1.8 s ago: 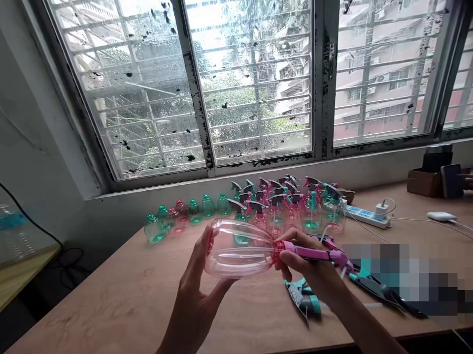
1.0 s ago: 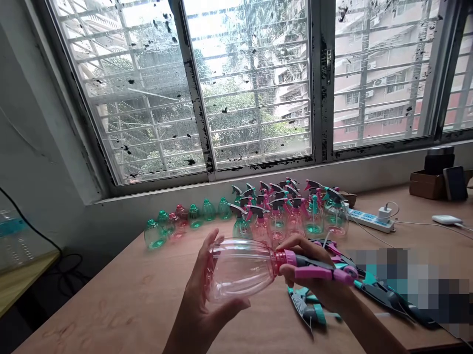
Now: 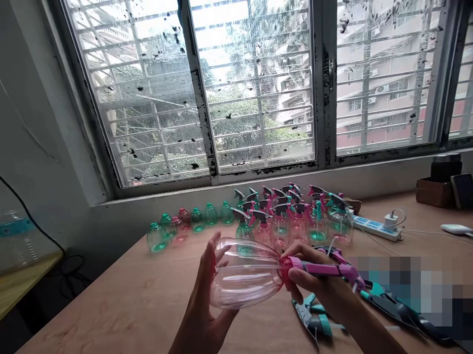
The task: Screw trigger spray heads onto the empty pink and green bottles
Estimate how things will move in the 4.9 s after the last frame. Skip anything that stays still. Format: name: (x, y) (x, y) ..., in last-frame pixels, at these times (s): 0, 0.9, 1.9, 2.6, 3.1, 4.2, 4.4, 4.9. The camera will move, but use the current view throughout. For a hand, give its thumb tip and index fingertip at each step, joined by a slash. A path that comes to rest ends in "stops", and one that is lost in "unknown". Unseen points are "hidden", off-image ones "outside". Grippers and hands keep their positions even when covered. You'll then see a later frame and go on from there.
pink and grey trigger spray head: (319, 268) (315, 266) (309, 270) (309, 266) (316, 261) (321, 271) (322, 271) (325, 269)
left hand: (239, 290)/(208, 243) (239, 292)/(213, 241) (238, 291)/(210, 242) (245, 296)/(209, 241) (246, 291)/(213, 237) (248, 293)/(216, 238) (246, 292)/(216, 238) (248, 289)/(221, 238)
right hand: (287, 271)/(288, 267) (284, 271)/(284, 266) (281, 274)/(281, 273) (278, 271)/(281, 270) (285, 266)/(285, 265) (282, 274)/(285, 262) (284, 274)/(289, 265) (289, 279)/(290, 262)

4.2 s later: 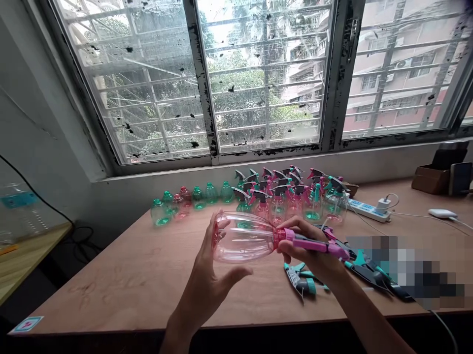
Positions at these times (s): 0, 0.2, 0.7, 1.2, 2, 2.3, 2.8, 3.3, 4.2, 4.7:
clear pink bottle: (244, 237) (245, 237) (248, 236) (250, 236) (256, 231) (249, 228) (251, 231) (261, 251) (254, 251) (256, 260)
pink and grey trigger spray head: (314, 243) (316, 243) (318, 241) (319, 235) (316, 232) (307, 230) (317, 235) (373, 265) (355, 280) (366, 280)
left hand: (248, 259)/(218, 213) (245, 259)/(218, 213) (247, 256)/(223, 213) (249, 255)/(223, 213) (250, 246)/(237, 217) (248, 246)/(222, 210) (251, 249)/(224, 209) (257, 284)/(220, 221) (247, 280)/(219, 224) (256, 290)/(224, 222)
right hand: (279, 244)/(282, 235) (281, 245)/(285, 238) (285, 248)/(286, 236) (287, 243)/(288, 234) (285, 235)/(290, 228) (278, 235)/(282, 226) (282, 236)/(287, 230) (311, 257)/(313, 246) (298, 267)/(305, 246) (308, 268)/(306, 251)

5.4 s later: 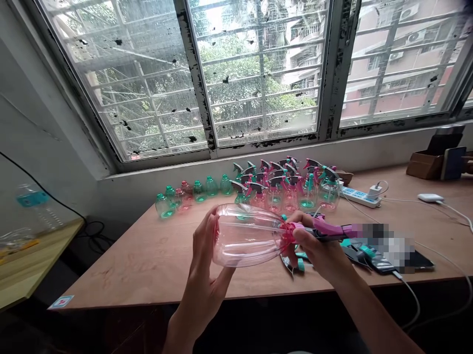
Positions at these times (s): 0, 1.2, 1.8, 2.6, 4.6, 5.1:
clear pink bottle: (247, 235) (242, 228) (237, 242) (240, 242) (243, 225) (243, 225)
pink and grey trigger spray head: (327, 231) (317, 250) (304, 231) (290, 220) (238, 202) (238, 202)
left hand: (238, 254)/(215, 216) (240, 254)/(222, 221) (241, 270)/(205, 216) (243, 253)/(222, 222) (204, 255)/(209, 257) (205, 181)/(201, 177)
right hand: (292, 231)/(290, 235) (279, 249)/(281, 229) (273, 250)/(270, 233) (270, 229)/(271, 233) unknown

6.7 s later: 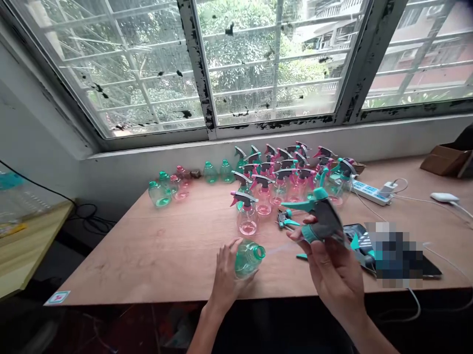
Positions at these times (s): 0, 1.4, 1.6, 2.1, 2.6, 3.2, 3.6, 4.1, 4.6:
clear green bottle: (248, 259) (262, 250) (261, 253) (261, 253) (264, 259) (263, 261) (267, 260) stops
teal and grey trigger spray head: (322, 218) (296, 273) (297, 273) (305, 264) (309, 260) (309, 261) (310, 258) (311, 256) (315, 257)
left hand: (254, 265)/(244, 240) (245, 257)/(239, 237) (252, 254)/(245, 237) (262, 266)/(245, 234) (269, 277)/(248, 236) (264, 271)/(256, 243) (266, 276)/(256, 242) (268, 278)/(260, 245) (272, 281)/(258, 241)
right hand: (316, 240)/(311, 224) (293, 272)/(286, 263) (292, 271)/(287, 259) (285, 265)/(286, 261) (292, 263)/(289, 260) (293, 266)/(290, 261) (294, 263)/(292, 262) (296, 262)/(295, 259) (300, 258)/(297, 256)

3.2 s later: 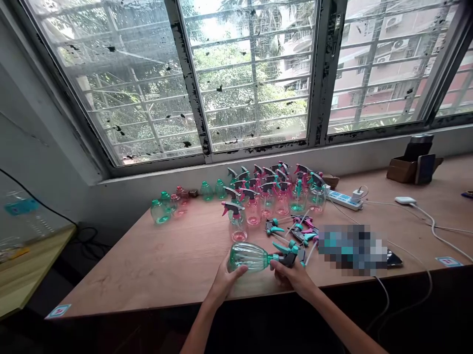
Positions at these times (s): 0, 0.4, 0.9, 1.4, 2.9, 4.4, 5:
left hand: (248, 266)/(243, 245) (249, 268)/(243, 244) (251, 270)/(246, 247) (254, 273)/(244, 243) (248, 270)/(238, 240) (250, 272)/(237, 239) (247, 268)/(242, 244)

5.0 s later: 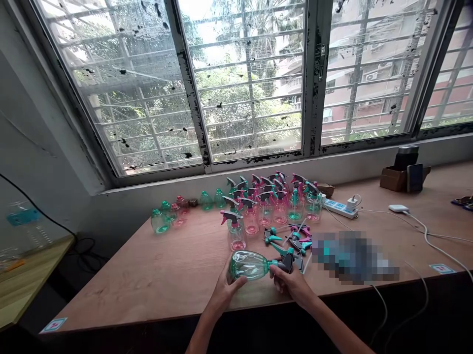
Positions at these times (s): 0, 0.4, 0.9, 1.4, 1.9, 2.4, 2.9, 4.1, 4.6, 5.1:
left hand: (246, 276)/(241, 253) (247, 278)/(240, 250) (248, 280)/(242, 254) (249, 282)/(242, 253) (248, 280)/(238, 249) (248, 281)/(235, 247) (249, 283)/(236, 248) (248, 280)/(238, 249) (250, 283)/(233, 247) (250, 282)/(233, 248)

